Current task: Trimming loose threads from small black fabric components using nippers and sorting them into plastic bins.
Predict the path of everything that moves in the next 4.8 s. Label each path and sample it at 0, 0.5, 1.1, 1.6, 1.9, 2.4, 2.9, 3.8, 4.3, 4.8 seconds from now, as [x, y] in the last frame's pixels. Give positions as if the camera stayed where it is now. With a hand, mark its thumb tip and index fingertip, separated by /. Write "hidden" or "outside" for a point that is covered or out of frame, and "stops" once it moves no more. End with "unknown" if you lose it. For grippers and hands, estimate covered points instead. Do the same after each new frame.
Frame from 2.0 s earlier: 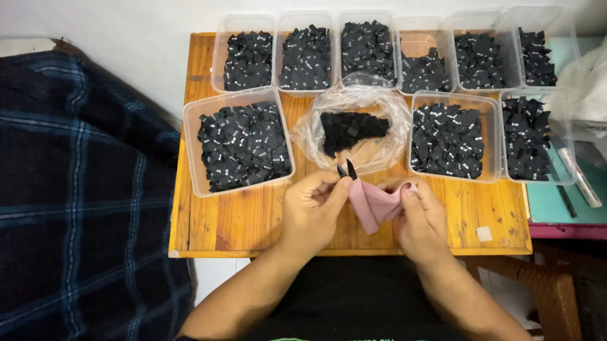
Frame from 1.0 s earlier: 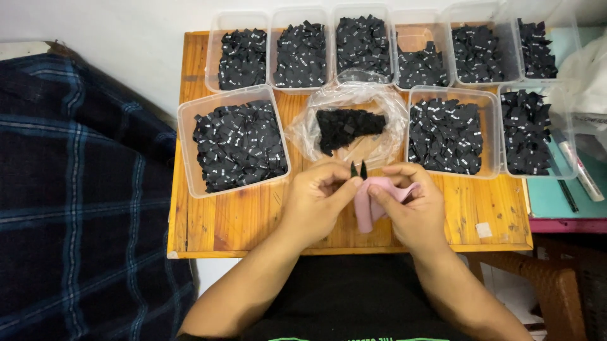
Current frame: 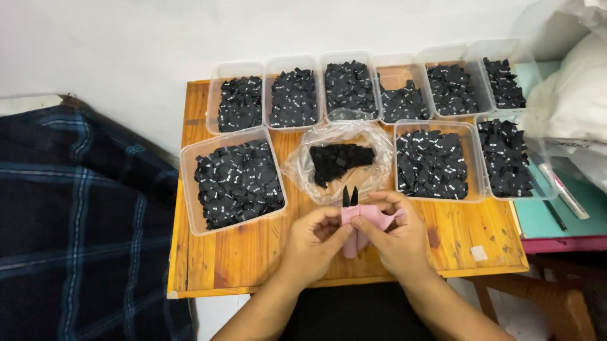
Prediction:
black thread nippers: [350, 204] [339, 201] [329, 213] [337, 213] [340, 215] [337, 208] [343, 207] [327, 214] [330, 217] [335, 214]
pink cloth: [365, 219] [361, 218] [351, 223] [355, 230] [360, 226] [357, 226] [362, 222] [352, 230] stops
left hand: [353, 228]/[354, 217] [350, 219]/[342, 208] [343, 219]/[330, 220] [344, 221]/[331, 222] [347, 223]/[334, 223] [344, 218]/[337, 221] [349, 218]/[345, 211] [338, 220]/[325, 222] [355, 231]/[336, 219] [348, 224]/[332, 225]
right hand: [355, 220]/[370, 196] [356, 218]/[368, 193] [359, 218]/[361, 200] [338, 240]/[344, 221] [342, 229]/[349, 219] [364, 215]/[366, 208] [379, 203]/[374, 206] [357, 227]/[354, 216] [343, 241]/[346, 217] [349, 232]/[351, 212]

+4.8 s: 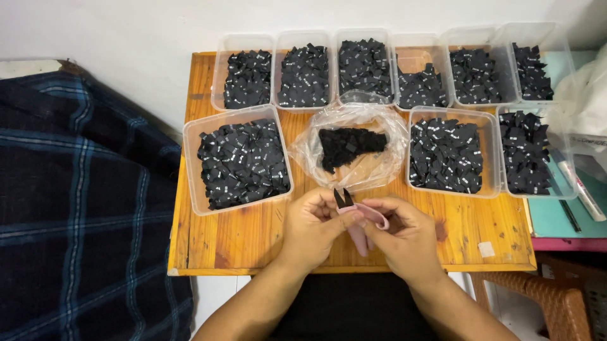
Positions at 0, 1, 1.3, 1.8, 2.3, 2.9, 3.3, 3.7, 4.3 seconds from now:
black thread nippers: [345, 204] [336, 191] [330, 191] [322, 198] [334, 201] [335, 205] [327, 215] [337, 220] [341, 214]
pink cloth: [361, 221] [369, 221] [366, 221] [350, 220] [361, 222] [354, 223] [360, 225] [358, 221] [359, 240]
left hand: [359, 214]/[341, 215] [344, 193]/[344, 199] [336, 193]/[335, 204] [333, 199]/[334, 192] [348, 213]/[340, 207] [351, 210]/[336, 214] [354, 215]/[334, 214] [360, 231]/[354, 214] [376, 236]/[361, 222]
right hand: [359, 223]/[362, 202] [392, 203]/[369, 227] [390, 222]/[374, 236] [357, 234]/[336, 215] [378, 222]/[353, 205] [361, 226]/[357, 212] [370, 223]/[365, 211] [370, 220]/[366, 209] [369, 215]/[369, 197]

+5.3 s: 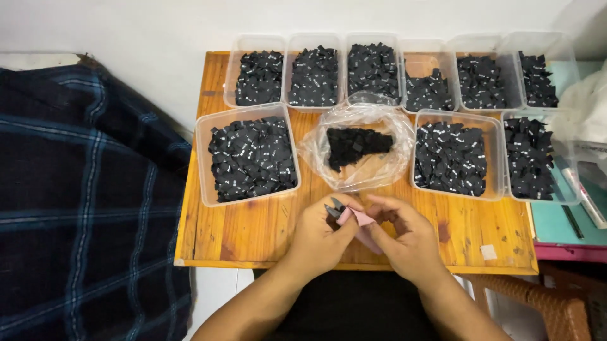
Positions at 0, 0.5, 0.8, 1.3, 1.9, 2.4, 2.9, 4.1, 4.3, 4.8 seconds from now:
black thread nippers: [337, 211] [330, 205] [348, 205] [354, 200] [348, 199] [353, 197] [364, 190] [363, 194] [362, 194] [375, 226]
pink cloth: [358, 223] [351, 214] [353, 210] [354, 216] [358, 217] [357, 212] [366, 206] [362, 209] [362, 211] [367, 230]
left hand: [355, 216]/[362, 211] [351, 207]/[356, 203] [358, 216]/[357, 196] [364, 219]/[351, 192] [368, 216]/[357, 187] [369, 213]/[357, 184] [379, 209]/[367, 200] [370, 212]/[360, 203] [371, 211]/[359, 202] [374, 237]/[372, 223]
right hand: [365, 224]/[367, 198] [363, 223]/[360, 208] [362, 222]/[360, 207] [360, 219]/[353, 216] [376, 215]/[368, 220] [358, 229]/[352, 219] [362, 222]/[360, 218] [353, 230]/[350, 228] [351, 234]/[352, 230] [362, 250]/[351, 189]

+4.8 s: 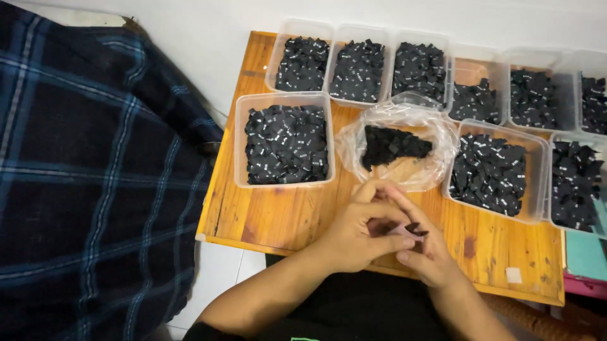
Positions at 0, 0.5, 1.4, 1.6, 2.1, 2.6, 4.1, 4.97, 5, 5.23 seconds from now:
black thread nippers: [414, 230] [398, 214] [406, 193] [388, 202] [395, 197] [403, 205] [410, 202] [412, 199] stops
pink cloth: [404, 233] [390, 217] [403, 197] [395, 210] [400, 204] [404, 211] [410, 207] [412, 204] stops
large clear plastic bin of black labels: [285, 140] [285, 140] [254, 124] [266, 148] [301, 172] [287, 152] stops
small black fabric label: hidden hidden hidden hidden hidden hidden hidden [341, 167] [347, 170] [365, 158]
left hand: [412, 242]/[411, 227] [394, 222]/[398, 211] [280, 173]/[285, 174] [299, 194]/[301, 196] [337, 221]/[343, 216] [271, 145]/[270, 131] [300, 153]/[310, 145] [331, 165]/[336, 166] [338, 170]/[344, 171] [361, 159]/[365, 157]
right hand: [397, 253]/[388, 189] [379, 221]/[394, 165] [408, 199]/[388, 191] [383, 214]/[380, 196] [390, 207]/[384, 193] [383, 203]/[392, 181] [395, 194]/[400, 175] [395, 192]/[402, 171] stops

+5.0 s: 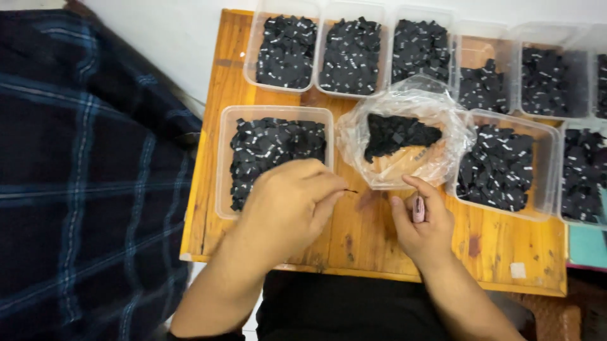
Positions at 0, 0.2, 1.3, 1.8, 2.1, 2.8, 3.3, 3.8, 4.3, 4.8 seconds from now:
black thread nippers: [418, 207] [421, 208] [467, 171] [463, 176] [468, 166] [474, 172] [469, 174] [463, 171] [437, 170] [432, 175]
pink cloth: [418, 213] [421, 214] [460, 185] [457, 188] [459, 180] [465, 184] [457, 187] [454, 189] [436, 178] [433, 182]
small black fabric label: [350, 191] [370, 176] [425, 174] [424, 175] [425, 170] [433, 173] [426, 176] [436, 157] [427, 156] [427, 162]
left hand: [340, 192]/[346, 192] [366, 179]/[371, 176] [424, 172]/[432, 170] [423, 174]/[433, 164] [429, 186]/[435, 150] [431, 173]/[442, 161] [431, 174]/[436, 155] [430, 160]/[433, 155] [424, 161]/[430, 153] [424, 167]/[427, 162]
right hand: [398, 198]/[407, 177] [403, 198]/[411, 177] [434, 174]/[432, 180] [429, 180]/[428, 184] [433, 178]/[429, 181] [448, 180]/[430, 173] [429, 180]/[423, 180] [479, 175]/[429, 177] [440, 181]/[413, 168] [436, 184]/[415, 191]

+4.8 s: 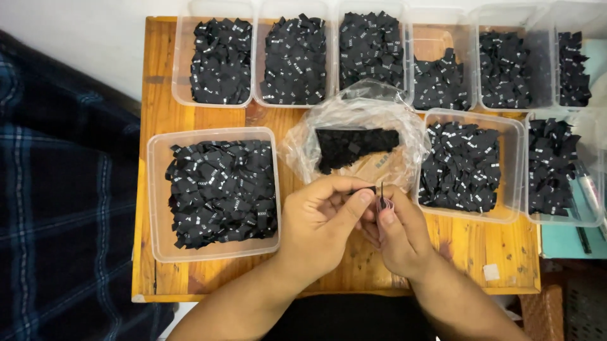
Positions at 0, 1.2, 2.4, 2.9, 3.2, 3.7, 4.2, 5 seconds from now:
black thread nippers: [382, 200] [379, 204] [370, 197] [366, 193] [365, 191] [380, 196] [375, 199] [370, 197]
small black fabric label: [371, 190] [374, 193] [366, 187] [362, 183] [360, 182] [365, 187] stops
left hand: [368, 197]/[372, 189] [371, 199]/[372, 198] [365, 191]/[367, 194] [360, 186]/[364, 193] [360, 182]/[364, 181] [363, 187]/[367, 182] [368, 192]/[372, 192] [362, 191]/[366, 193]
right hand: [385, 212]/[367, 216] [382, 213]/[369, 221] [372, 204]/[366, 225] [368, 201]/[359, 219] [373, 195]/[360, 218] [384, 199]/[368, 215] [382, 204]/[366, 221] [376, 201]/[363, 221]

